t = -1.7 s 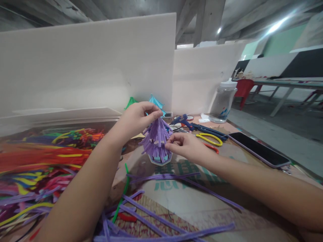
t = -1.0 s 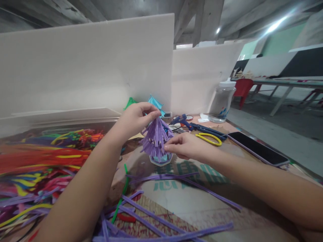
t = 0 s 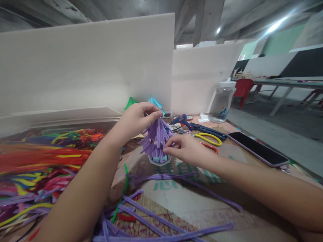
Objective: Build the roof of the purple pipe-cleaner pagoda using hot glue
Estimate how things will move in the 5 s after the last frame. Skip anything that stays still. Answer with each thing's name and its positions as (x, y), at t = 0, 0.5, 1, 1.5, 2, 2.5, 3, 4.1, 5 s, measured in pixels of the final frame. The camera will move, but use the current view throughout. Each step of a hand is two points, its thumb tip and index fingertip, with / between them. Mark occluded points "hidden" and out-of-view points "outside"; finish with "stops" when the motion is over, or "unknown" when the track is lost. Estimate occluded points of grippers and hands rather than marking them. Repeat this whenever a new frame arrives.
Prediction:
left hand: (162, 113)/(159, 119) (162, 113)/(159, 119) (162, 113)/(160, 118) (166, 113)/(163, 118) (166, 113)/(164, 118) (163, 113)/(162, 116) (166, 119)/(163, 115) (164, 117)/(164, 120) (152, 106)/(155, 109)
right hand: (163, 150)/(165, 154) (163, 150)/(166, 153) (163, 149)/(172, 155) (178, 134)/(164, 130) (177, 134)/(164, 128) (178, 131)/(175, 130) (178, 178)/(177, 180) (174, 189)/(172, 191) (174, 189)/(171, 191)

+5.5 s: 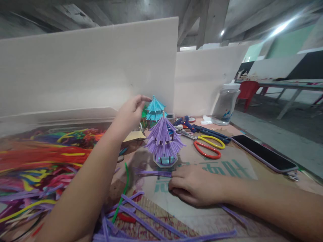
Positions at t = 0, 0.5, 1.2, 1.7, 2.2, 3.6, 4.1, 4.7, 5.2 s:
scissors with red and yellow handles: (199, 141) (199, 141) (198, 142) (203, 150) (201, 160) stops
small pink craft knife: hidden hidden hidden hidden (184, 133) (171, 133) stops
left hand: (146, 103)/(150, 102) (168, 117)/(166, 119) (162, 115)/(159, 120) stops
right hand: (175, 191)/(173, 194) (175, 191)/(173, 192) (194, 134)/(187, 132) (193, 142)/(191, 140) (185, 135)/(183, 134) (175, 135)/(173, 132) (175, 134)/(175, 132) (173, 136)/(174, 132) (173, 137)/(174, 132)

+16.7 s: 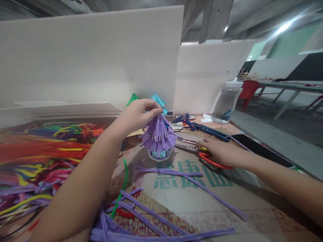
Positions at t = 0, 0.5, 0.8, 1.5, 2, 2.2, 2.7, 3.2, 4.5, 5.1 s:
scissors with red and yellow handles: (201, 153) (233, 141) (226, 144) (212, 151) (211, 153) (211, 154) (212, 155) (211, 155) (208, 158) (208, 166)
left hand: (162, 110)/(159, 115) (164, 111)/(162, 116) (172, 113)/(169, 117) (175, 115)/(172, 119) (176, 115)/(172, 119) (176, 116)/(172, 120) (176, 117)/(172, 121) (176, 117)/(171, 122) (173, 114)/(170, 118) (163, 109)/(160, 114)
right hand: (202, 154)/(196, 149) (226, 152)/(211, 138) unknown

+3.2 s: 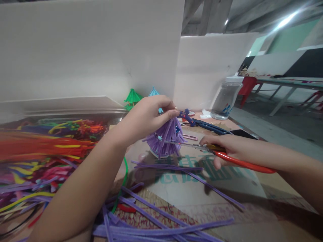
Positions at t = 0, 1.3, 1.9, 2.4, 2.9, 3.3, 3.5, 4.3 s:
purple pipe-cleaner pagoda: (165, 136) (165, 134) (159, 132) (161, 133) (160, 133) (160, 133) (160, 133) (165, 134)
scissors with red and yellow handles: (212, 150) (209, 153) (208, 161) (202, 152) stops
left hand: (177, 112)/(172, 117) (174, 109)/(170, 113) (163, 104)/(160, 110) (172, 119)/(162, 91) (161, 132)/(161, 116) (160, 131)/(160, 117) (158, 130)/(160, 117) (161, 132)/(161, 120)
right hand: (210, 159)/(205, 157) (206, 158)/(199, 156) (216, 159)/(204, 159) (188, 139)/(191, 142) (169, 132)/(169, 115) (168, 134)/(166, 119) (168, 134)/(166, 120) (177, 127)/(173, 134)

